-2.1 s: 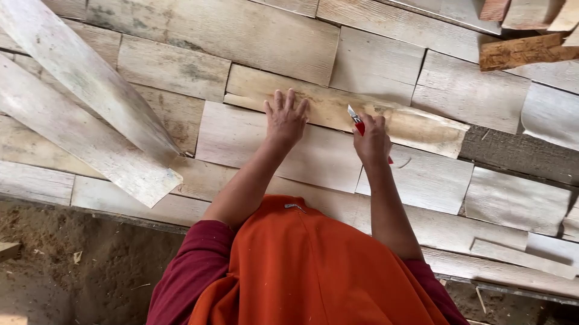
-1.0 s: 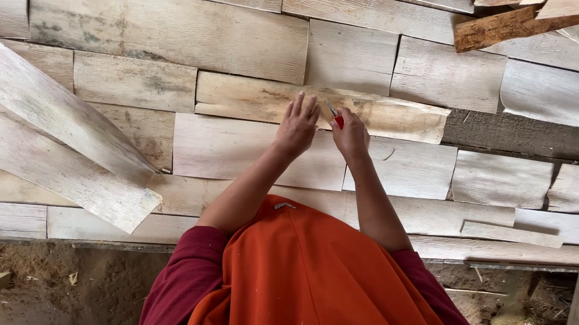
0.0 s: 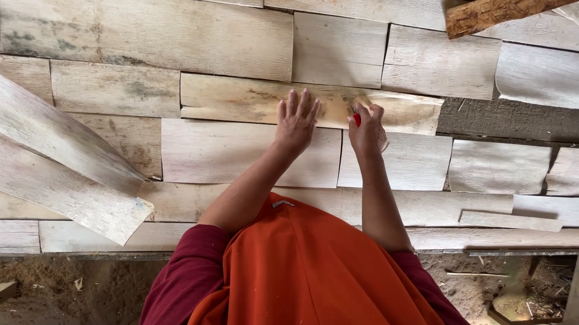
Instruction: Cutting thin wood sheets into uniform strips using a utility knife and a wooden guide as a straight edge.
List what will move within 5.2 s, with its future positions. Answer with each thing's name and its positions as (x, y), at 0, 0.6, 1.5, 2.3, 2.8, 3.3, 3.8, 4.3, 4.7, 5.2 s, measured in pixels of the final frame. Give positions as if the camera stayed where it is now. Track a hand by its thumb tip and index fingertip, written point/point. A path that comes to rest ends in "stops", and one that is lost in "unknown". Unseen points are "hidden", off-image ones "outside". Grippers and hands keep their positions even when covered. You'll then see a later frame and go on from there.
red utility knife: (359, 125) (348, 118) (353, 180) (460, 242) (465, 228) (546, 255) (390, 236) (349, 178) (342, 171) (338, 173)
narrow wooden guide strip: (509, 221) (509, 221) (509, 221) (509, 221) (486, 223) (486, 221) (370, 190) (344, 129) (336, 129) (329, 126)
left hand: (313, 123)/(317, 103) (316, 123)/(323, 103) (313, 200)/(317, 191) (448, 274)/(447, 266) (445, 238)/(433, 230) (501, 251)/(494, 242) (371, 192)/(368, 184) (326, 132)/(332, 121) (324, 114)/(325, 90) (323, 115)/(327, 90)
right hand: (351, 118)/(358, 105) (341, 109)/(346, 108) (349, 180)/(350, 171) (458, 246)/(458, 236) (462, 224)/(461, 213) (532, 246)/(540, 243) (376, 251)/(386, 207) (325, 180)/(351, 149) (323, 167)/(346, 141) (317, 167)/(338, 139)

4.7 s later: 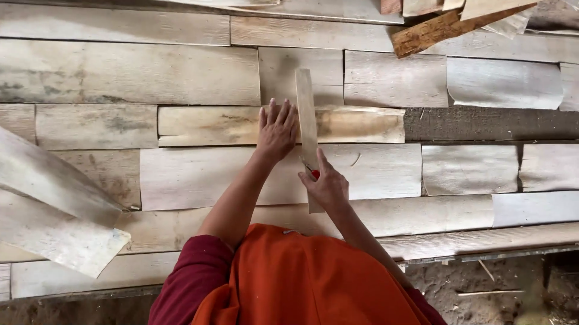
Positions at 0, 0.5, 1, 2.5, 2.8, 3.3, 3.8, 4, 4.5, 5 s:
red utility knife: (318, 176) (315, 179) (314, 178) (318, 185) (319, 186) (320, 186) stops
left hand: (296, 127)/(295, 108) (296, 130)/(297, 108) (301, 133)/(300, 109) (295, 131)/(296, 106) (295, 133)/(296, 107) (305, 138)/(302, 110) stops

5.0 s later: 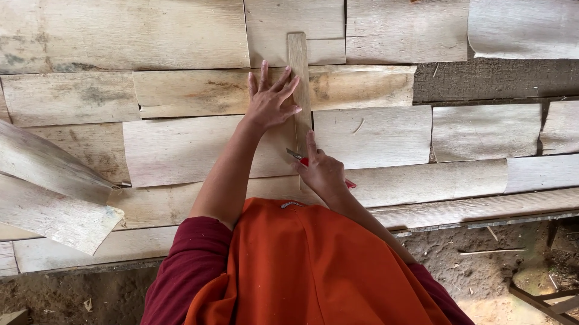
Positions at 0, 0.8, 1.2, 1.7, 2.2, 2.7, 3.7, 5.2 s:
red utility knife: (318, 168) (318, 172) (317, 172) (317, 170) (332, 128) (317, 110) (317, 113) (319, 146)
left hand: (300, 109)/(298, 78) (301, 109)/(299, 79) (298, 108)/(297, 80) (298, 117)/(297, 78) (297, 120)/(296, 79) (290, 120)/(295, 79) (292, 118)/(298, 79) (296, 120)/(301, 80)
right hand: (293, 163)/(311, 130) (295, 168)/(309, 135) (295, 168)/(308, 135) (293, 167)/(306, 134) (320, 114)/(324, 115) (306, 83)/(311, 84) (304, 83)/(313, 86) (312, 125)/(314, 121)

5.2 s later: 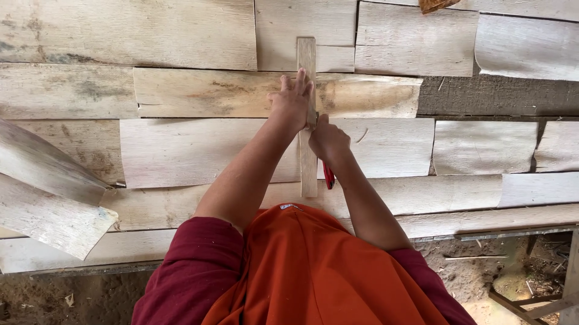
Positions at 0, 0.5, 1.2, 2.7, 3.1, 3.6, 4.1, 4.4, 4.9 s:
red utility knife: (325, 155) (337, 136) (324, 120) (323, 158) (324, 155) (334, 133) (325, 118) stops
right hand: (319, 133)/(321, 129) (330, 113)/(333, 113) (315, 89)/(321, 93) (318, 136)/(320, 136) (318, 142)/(322, 136) (329, 115)/(332, 111) (321, 100)/(324, 96) (322, 99)/(325, 94) (317, 97)/(321, 94)

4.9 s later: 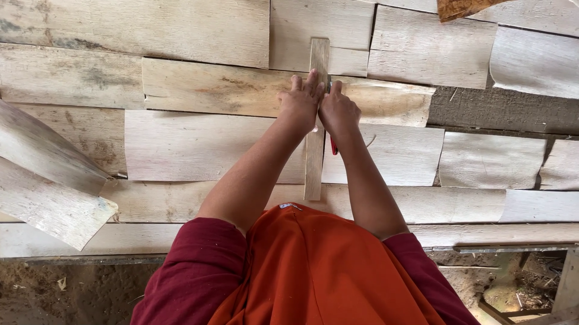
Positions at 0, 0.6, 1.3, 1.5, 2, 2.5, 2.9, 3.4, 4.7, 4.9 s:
red utility knife: (332, 118) (329, 124) (329, 140) (330, 146) (328, 157) (330, 160) (331, 120) (330, 122) (327, 150) (326, 150)
right hand: (327, 95)/(331, 93) (324, 104)/(328, 102) (326, 125)/(328, 115) (328, 132)/(330, 120) (326, 141)/(329, 133) (328, 141)/(330, 139) (328, 99)/(332, 96) (325, 97)/(328, 95) (326, 137)/(327, 129) (322, 135)/(325, 129)

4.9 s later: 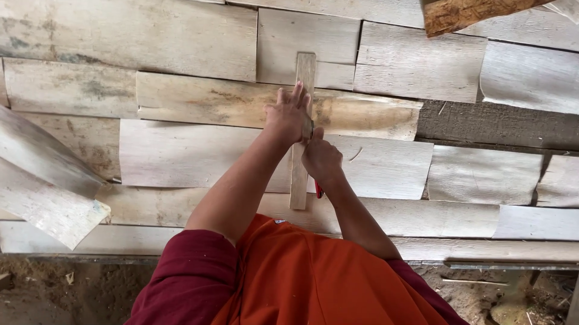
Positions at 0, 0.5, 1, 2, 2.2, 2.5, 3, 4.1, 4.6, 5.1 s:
red utility knife: (316, 162) (318, 168) (313, 177) (296, 193) (296, 193) (296, 193) (296, 193) (323, 168) (320, 166) (317, 171)
long yellowish stained veneer sheet: (278, 107) (278, 107) (278, 107) (284, 107) (289, 107) (292, 109) (288, 109) (283, 107) stops
left hand: (298, 139)/(307, 96) (290, 125)/(309, 92) (299, 134)/(307, 93) (302, 139)/(307, 96) (301, 139)/(308, 96) (299, 137)/(308, 97) (300, 139)/(309, 98) (299, 135)/(315, 98) (288, 127)/(316, 99) (290, 122)/(318, 98)
right hand: (312, 148)/(316, 141) (316, 155)/(320, 146) (311, 159)/(313, 159) (422, 126)/(427, 119) (442, 121)/(449, 114) (406, 118)/(413, 111) (431, 127)/(441, 123) (319, 145)/(323, 147) (316, 146)/(318, 143) (315, 154)/(317, 147)

